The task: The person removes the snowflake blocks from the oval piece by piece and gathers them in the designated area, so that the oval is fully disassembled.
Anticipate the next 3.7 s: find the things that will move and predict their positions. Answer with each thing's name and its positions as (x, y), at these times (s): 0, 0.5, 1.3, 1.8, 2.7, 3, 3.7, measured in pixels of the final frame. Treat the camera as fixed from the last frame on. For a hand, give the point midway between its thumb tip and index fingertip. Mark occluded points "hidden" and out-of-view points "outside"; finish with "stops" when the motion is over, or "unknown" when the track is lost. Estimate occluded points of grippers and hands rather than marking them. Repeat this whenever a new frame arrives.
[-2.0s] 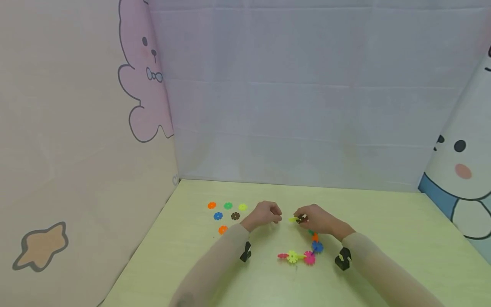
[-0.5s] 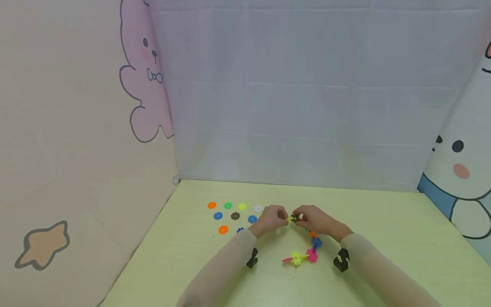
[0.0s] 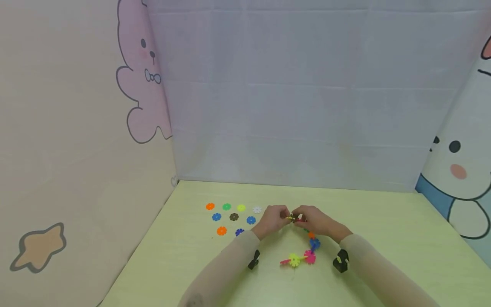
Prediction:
yellow snowflake block: (289, 218) (289, 218) (286, 219) (277, 218) (264, 216) (265, 220) (272, 217)
left hand: (289, 220) (289, 220) (286, 221) (278, 220) (264, 218) (263, 221) (270, 218)

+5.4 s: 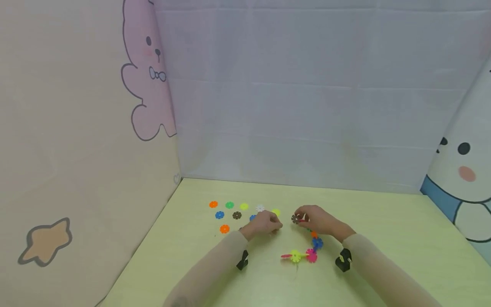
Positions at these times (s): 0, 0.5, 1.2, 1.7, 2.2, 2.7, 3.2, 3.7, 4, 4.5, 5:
brown snowflake block: (295, 219) (293, 220) (293, 221) (292, 222) (291, 222) (289, 222) (287, 223) (285, 222) (283, 222) (271, 216) (267, 223)
left hand: (280, 228) (285, 226) (290, 226) (289, 225) (288, 226) (289, 225) (287, 225) (286, 224) (284, 221) (272, 218) (267, 225)

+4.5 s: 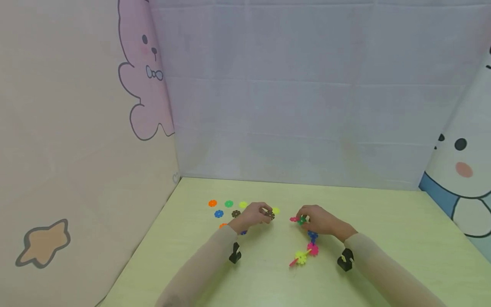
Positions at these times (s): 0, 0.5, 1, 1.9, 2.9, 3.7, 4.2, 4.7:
brown snowflake block: (271, 215) (266, 222) (269, 226) (270, 220) hidden hidden hidden hidden
left hand: (271, 217) (267, 224) (268, 229) (268, 221) (286, 224) (287, 225) stops

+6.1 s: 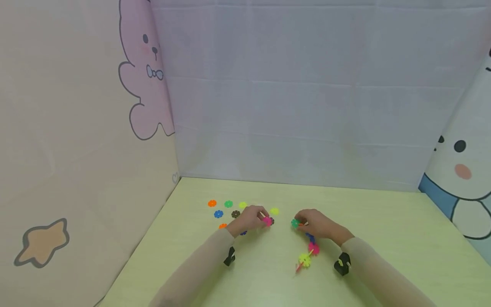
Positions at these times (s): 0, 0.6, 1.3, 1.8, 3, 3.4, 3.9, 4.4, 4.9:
pink snowflake block: (268, 222) (264, 230) stops
left hand: (267, 222) (263, 232) (260, 229) (268, 222) (289, 230) stops
right hand: (294, 225) (294, 225) (295, 225) (294, 225) (292, 226) (294, 228) (299, 234) stops

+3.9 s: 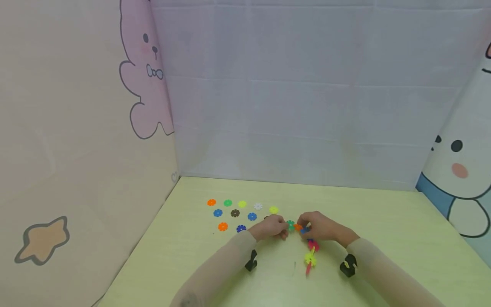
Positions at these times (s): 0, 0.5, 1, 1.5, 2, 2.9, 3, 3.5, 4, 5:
green snowflake block: (291, 225) (290, 226) (289, 226) (288, 226) (286, 225) (278, 211) (279, 211) (284, 217) stops
left hand: (286, 229) (287, 229) (288, 229) (288, 226) (285, 224) (277, 210) (278, 211) (284, 217) (284, 215) (280, 220)

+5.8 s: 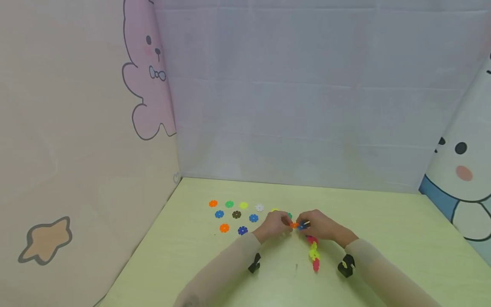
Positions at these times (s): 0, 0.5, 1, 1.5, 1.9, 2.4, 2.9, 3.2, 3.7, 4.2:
orange snowflake block: (294, 225) (294, 227) (293, 227) (294, 224) (292, 224) (290, 226) (278, 220) (277, 223) (281, 232) (284, 230)
left hand: (290, 228) (291, 231) (292, 230) (294, 226) (292, 226) (290, 229) (280, 221) (277, 224) (281, 233) (283, 231)

